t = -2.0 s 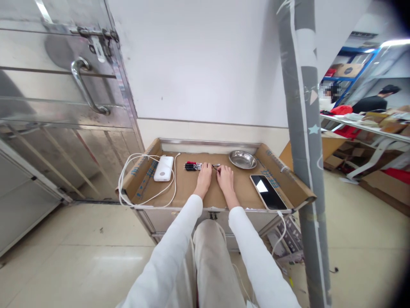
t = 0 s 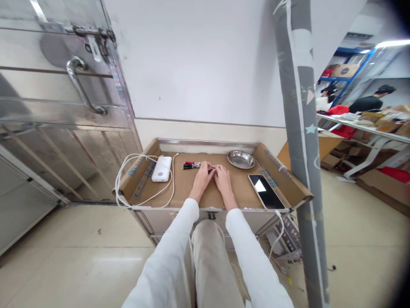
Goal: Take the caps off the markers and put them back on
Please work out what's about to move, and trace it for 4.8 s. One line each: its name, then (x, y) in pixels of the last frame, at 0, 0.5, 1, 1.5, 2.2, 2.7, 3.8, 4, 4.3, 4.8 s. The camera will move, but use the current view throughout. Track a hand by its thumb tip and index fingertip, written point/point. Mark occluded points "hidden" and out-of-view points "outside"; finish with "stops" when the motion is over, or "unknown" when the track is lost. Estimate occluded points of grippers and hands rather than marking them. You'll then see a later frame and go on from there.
left hand: (213, 169)/(211, 167) (209, 164)/(206, 162) (201, 162)/(199, 160) (202, 163)/(201, 162) (207, 168)/(209, 168) (208, 171)/(210, 170) stops

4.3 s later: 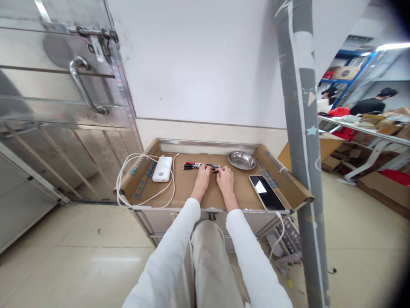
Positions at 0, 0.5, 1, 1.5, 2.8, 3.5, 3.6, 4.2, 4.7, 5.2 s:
black marker: (192, 169) (192, 169) (192, 169) (192, 168) (211, 166) (211, 168) (212, 169) stops
left hand: (210, 170)/(212, 170) (209, 172)/(212, 172) (207, 170)/(207, 170) (200, 172)/(197, 165) (212, 167)/(210, 164) (206, 164)/(206, 160) (205, 163)/(205, 159) (203, 163)/(203, 159) (213, 171)/(213, 172) (210, 172)/(211, 172)

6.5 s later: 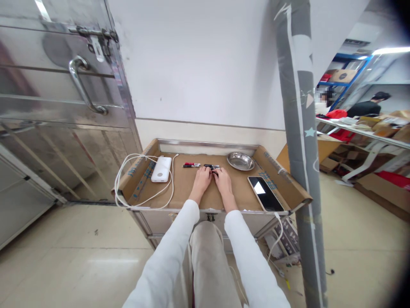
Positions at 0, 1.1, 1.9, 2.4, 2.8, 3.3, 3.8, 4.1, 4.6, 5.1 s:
black marker: (192, 167) (192, 167) (191, 167) (191, 170) (193, 171) (202, 171) (212, 170) stops
left hand: (210, 174)/(211, 174) (208, 172)/(208, 173) (199, 172)/(198, 163) (197, 171)/(196, 169) (196, 170)/(196, 170) (202, 166)/(199, 167) (213, 171)/(212, 170) (214, 171)/(213, 170) (213, 169)/(211, 166) (213, 168)/(211, 164)

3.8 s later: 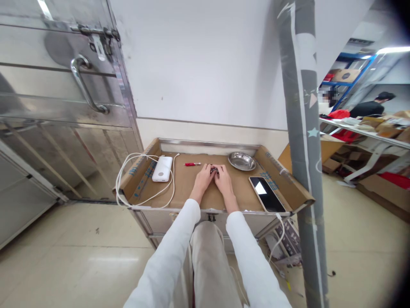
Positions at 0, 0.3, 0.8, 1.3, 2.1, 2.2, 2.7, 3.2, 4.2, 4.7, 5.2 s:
left hand: (214, 171)/(213, 170) (215, 170)/(214, 169) (214, 169)/(212, 165) (214, 167)/(213, 163) (211, 166)/(211, 163) (211, 166)/(211, 163) (209, 165)/(208, 162) (207, 164)/(206, 162) (214, 171)/(213, 172) (210, 174)/(211, 174) (213, 173)/(214, 171)

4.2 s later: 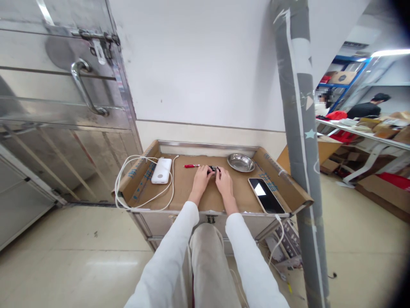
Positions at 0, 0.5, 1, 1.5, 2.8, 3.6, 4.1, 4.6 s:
red marker: (192, 166) (192, 166) (192, 166) (192, 166) (191, 167) (203, 167) (211, 168) (212, 169)
left hand: (213, 172)/(212, 173) (210, 176)/(211, 175) (213, 175)/(213, 173) (209, 176)/(211, 175) (200, 173)/(199, 165) (213, 171)/(214, 169) (213, 169)/(210, 164) (207, 166)/(206, 162)
right hand: (219, 171)/(216, 169) (218, 172)/(215, 169) (218, 175)/(213, 171) (220, 176)/(216, 173) (221, 177)/(216, 178) (217, 175)/(213, 165) stops

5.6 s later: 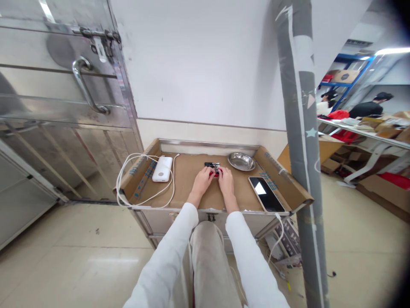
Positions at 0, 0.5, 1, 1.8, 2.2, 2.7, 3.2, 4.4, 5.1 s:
left hand: (214, 174)/(215, 174) (209, 173)/(210, 174) (207, 171)/(208, 171) (209, 175)/(209, 174) (208, 174)/(208, 174) (198, 173)/(199, 171) (199, 173)/(200, 171) (205, 173)/(207, 171) (210, 175)/(210, 175)

